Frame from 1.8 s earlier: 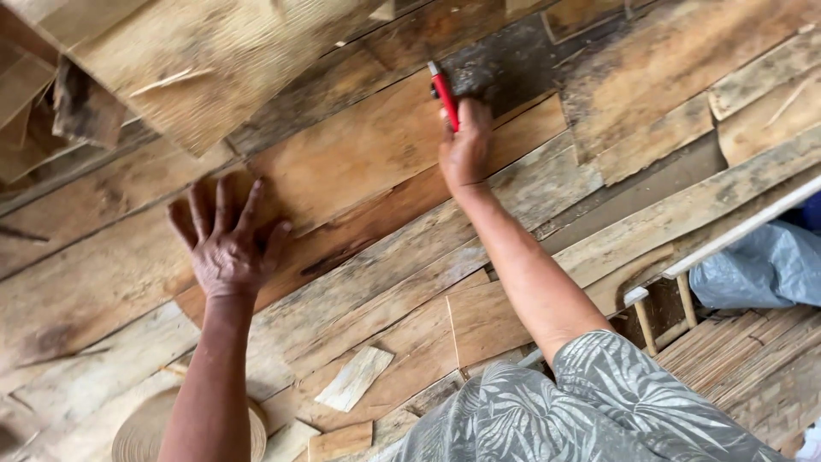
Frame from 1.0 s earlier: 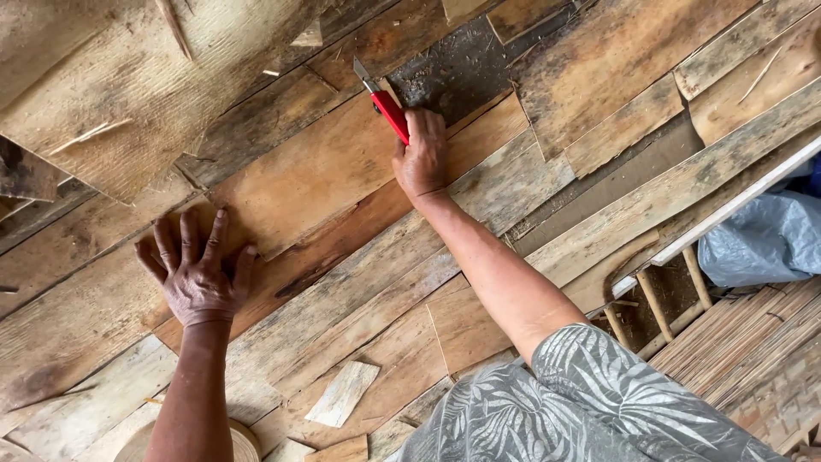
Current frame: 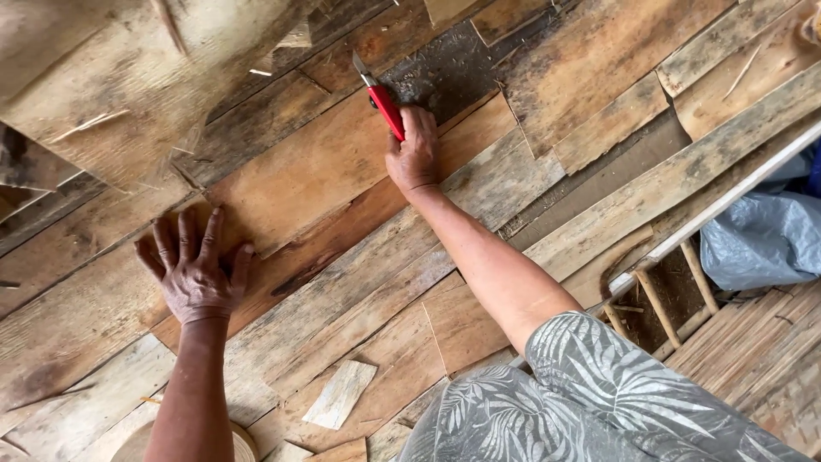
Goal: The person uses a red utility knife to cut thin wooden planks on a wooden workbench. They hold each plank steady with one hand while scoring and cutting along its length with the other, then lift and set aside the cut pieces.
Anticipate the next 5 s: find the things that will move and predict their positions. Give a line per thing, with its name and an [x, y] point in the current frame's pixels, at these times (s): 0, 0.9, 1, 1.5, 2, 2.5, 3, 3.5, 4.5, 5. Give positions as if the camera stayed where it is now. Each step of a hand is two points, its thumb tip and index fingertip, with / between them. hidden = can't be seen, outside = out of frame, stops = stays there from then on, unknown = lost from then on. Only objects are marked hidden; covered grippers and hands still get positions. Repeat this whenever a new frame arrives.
red utility knife: [384, 107] [523, 46] [572, 29] [559, 22] [546, 15] [540, 32] [515, 33] [567, 22] [530, 21] [527, 21]
rectangular orange-brown veneer piece: [303, 169] [408, 118] [455, 95] [459, 94] [448, 99] [433, 100] [418, 99] [454, 93] [428, 95] [426, 92]
left hand: [249, 246]/[219, 211] [247, 247]/[218, 212] [249, 246]/[220, 213] [238, 243]/[222, 213] [237, 239]/[222, 210] [240, 237]/[225, 206] [265, 213]/[223, 183] [328, 164]/[249, 156] [339, 152]/[249, 152] [340, 153]/[250, 152]
right hand: [397, 135]/[397, 118] [491, 77]/[506, 62] [535, 59]/[552, 45] [529, 46]/[544, 32] [514, 50]/[526, 36] [518, 55]/[525, 50] [498, 52]/[508, 49] [530, 51]/[545, 40] [506, 48]/[522, 42] [503, 48]/[518, 45]

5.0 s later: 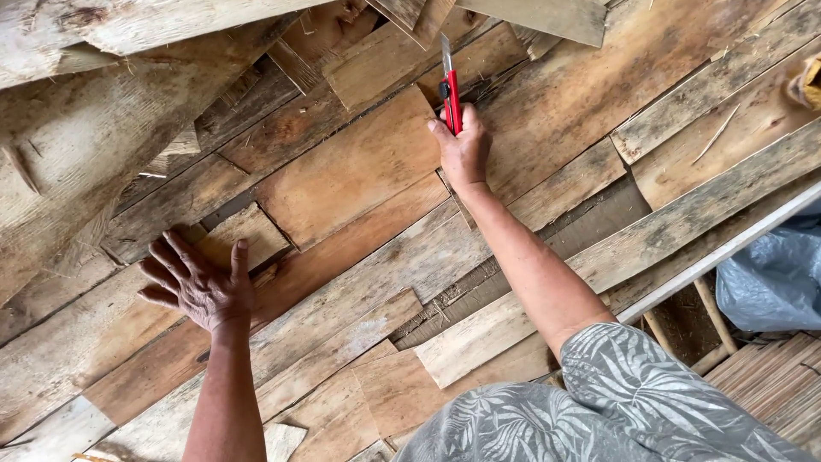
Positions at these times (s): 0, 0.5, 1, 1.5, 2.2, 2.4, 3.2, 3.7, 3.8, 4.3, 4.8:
red utility knife: [452, 96] [513, 126] [485, 201] [325, 171] [347, 162] [358, 158] [325, 165] [345, 172] [345, 173] [320, 164] [314, 167]
rectangular orange-brown veneer piece: [349, 167] [401, 166] [366, 235] [245, 243] [274, 222] [283, 216] [252, 226] [270, 229] [271, 230] [255, 233] [225, 248]
left hand: [240, 242]/[159, 237] [228, 247]/[159, 237] [119, 326]/[96, 303] [121, 325]/[94, 304] [138, 311]/[100, 299] [130, 310]/[97, 301] [121, 321]/[92, 295] [137, 314]/[95, 293] [140, 313]/[97, 293] [151, 315]/[130, 286] [154, 310]/[131, 286]
right hand: [429, 122]/[444, 120] [485, 140]/[503, 125] [449, 218]/[469, 211] [309, 198]/[314, 188] [332, 185]/[336, 178] [342, 181]/[348, 175] [309, 184]/[314, 181] [332, 196]/[334, 190] [333, 197]/[334, 191] [312, 187]/[310, 185] [313, 188]/[308, 187]

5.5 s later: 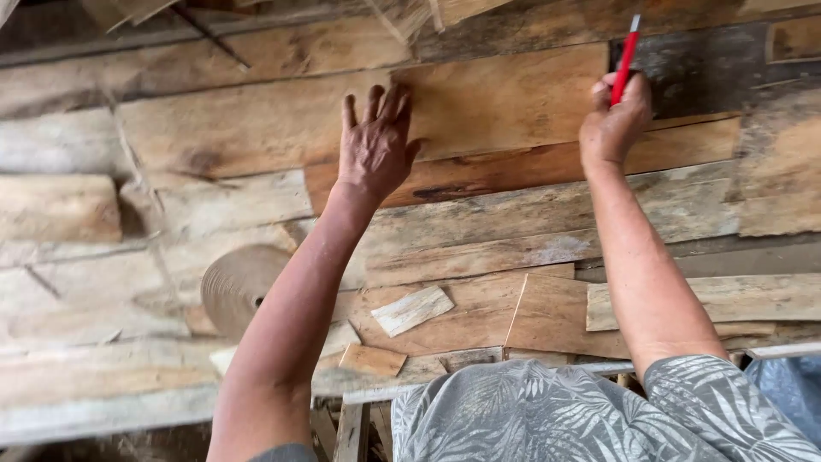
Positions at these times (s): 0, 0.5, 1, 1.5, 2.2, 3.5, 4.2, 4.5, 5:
red utility knife: [626, 64] [618, 58] [621, 64] [580, 133] [560, 133] [548, 160] [555, 161] stops
left hand: [418, 143]/[405, 94] [434, 138]/[412, 88] [460, 150]/[434, 81] [419, 135]/[441, 84] [408, 117]/[437, 82] [413, 138]/[434, 82] [401, 124]/[439, 84] [407, 143]/[425, 101] [399, 131]/[402, 101]
right hand: [600, 93]/[603, 85] [588, 82]/[597, 81] [587, 90]/[602, 80] [574, 153]/[574, 136] [551, 149]/[552, 132] [562, 166]/[565, 145] [565, 163]/[570, 151] stops

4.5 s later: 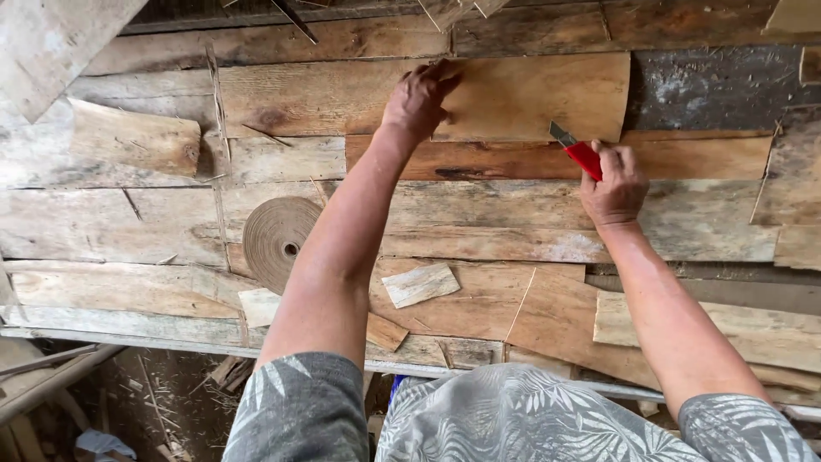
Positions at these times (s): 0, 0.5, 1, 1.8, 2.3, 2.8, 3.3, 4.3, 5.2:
red utility knife: [579, 153] [582, 156] [585, 158] [543, 127] [534, 124] [431, 86] [428, 82] [428, 120] [511, 131]
rectangular orange-brown veneer piece: [529, 98] [528, 99] [516, 95] [520, 82] [518, 91] stops
left hand: [444, 116]/[465, 79] [437, 103]/[444, 76] [434, 96]/[436, 71] [438, 91]/[438, 61] [436, 92]/[431, 61] [421, 74]/[421, 64] stops
right hand: [590, 152]/[599, 146] [591, 158]/[594, 146] [588, 151]/[600, 140] [535, 135]/[552, 133] [524, 132]/[535, 124] [438, 114]/[436, 77] [434, 113]/[432, 73] [431, 155]/[434, 114] [508, 140]/[513, 149]

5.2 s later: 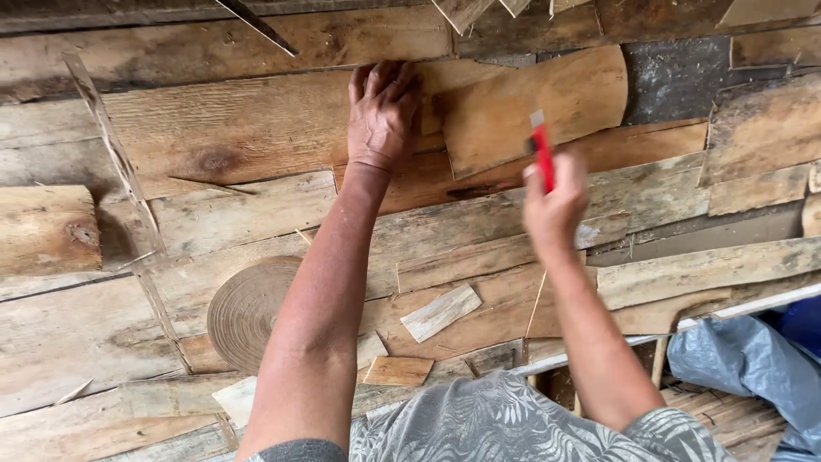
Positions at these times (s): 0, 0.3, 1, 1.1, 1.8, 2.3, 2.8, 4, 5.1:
red utility knife: [541, 151] [601, 86] [747, 155] [743, 155] [629, 94] [455, 103] [444, 104] [514, 170] [578, 108]
rectangular orange-brown veneer piece: [532, 109] [529, 112] [631, 140] [633, 135] [642, 122] stops
right hand: [540, 162]/[544, 169] [584, 108]/[600, 114] [715, 153]/[738, 154] [712, 155]/[735, 156] [610, 118]/[617, 110] [463, 131]/[461, 87] [453, 132]/[454, 88] [499, 189]/[504, 184] [536, 120]/[571, 111]

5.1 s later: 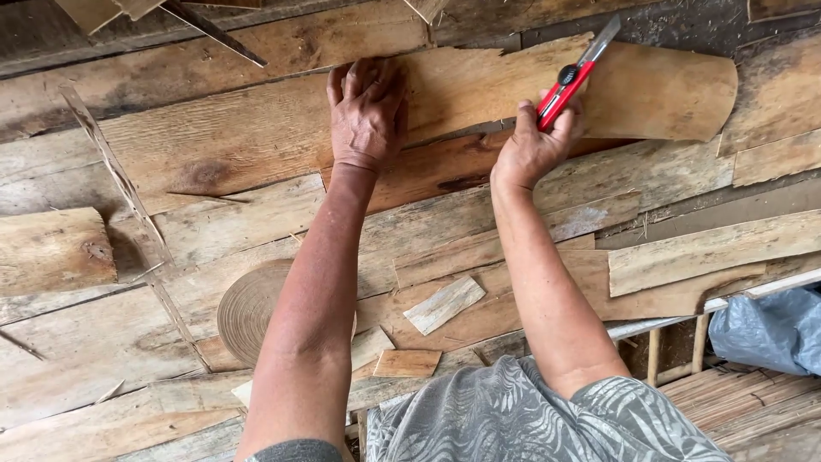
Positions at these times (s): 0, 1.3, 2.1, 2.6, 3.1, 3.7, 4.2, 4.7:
red utility knife: [568, 85] [624, 91] [692, 147] [516, 283] [628, 213] [760, 110] [642, 41] [587, 160]
rectangular orange-brown veneer piece: [657, 94] [657, 94] [657, 94] [657, 94] [657, 94] [617, 109] [545, 101] [534, 100]
pale jagged-edged veneer piece: [500, 85] [520, 83] [601, 104] [443, 298] [449, 292] stops
left hand: [401, 97]/[405, 73] [408, 98]/[409, 67] [421, 124]/[403, 65] [415, 126]/[399, 70] [410, 134]/[399, 70] [424, 124]/[408, 74] [423, 127]/[404, 73] [417, 121]/[400, 76]
right hand: [526, 101]/[561, 89] [561, 95]/[575, 99] [635, 134]/[660, 140] [509, 284]/[516, 272] [635, 215]/[644, 215] [740, 125]/[735, 111] [630, 83]/[623, 61] [610, 137]/[596, 134]

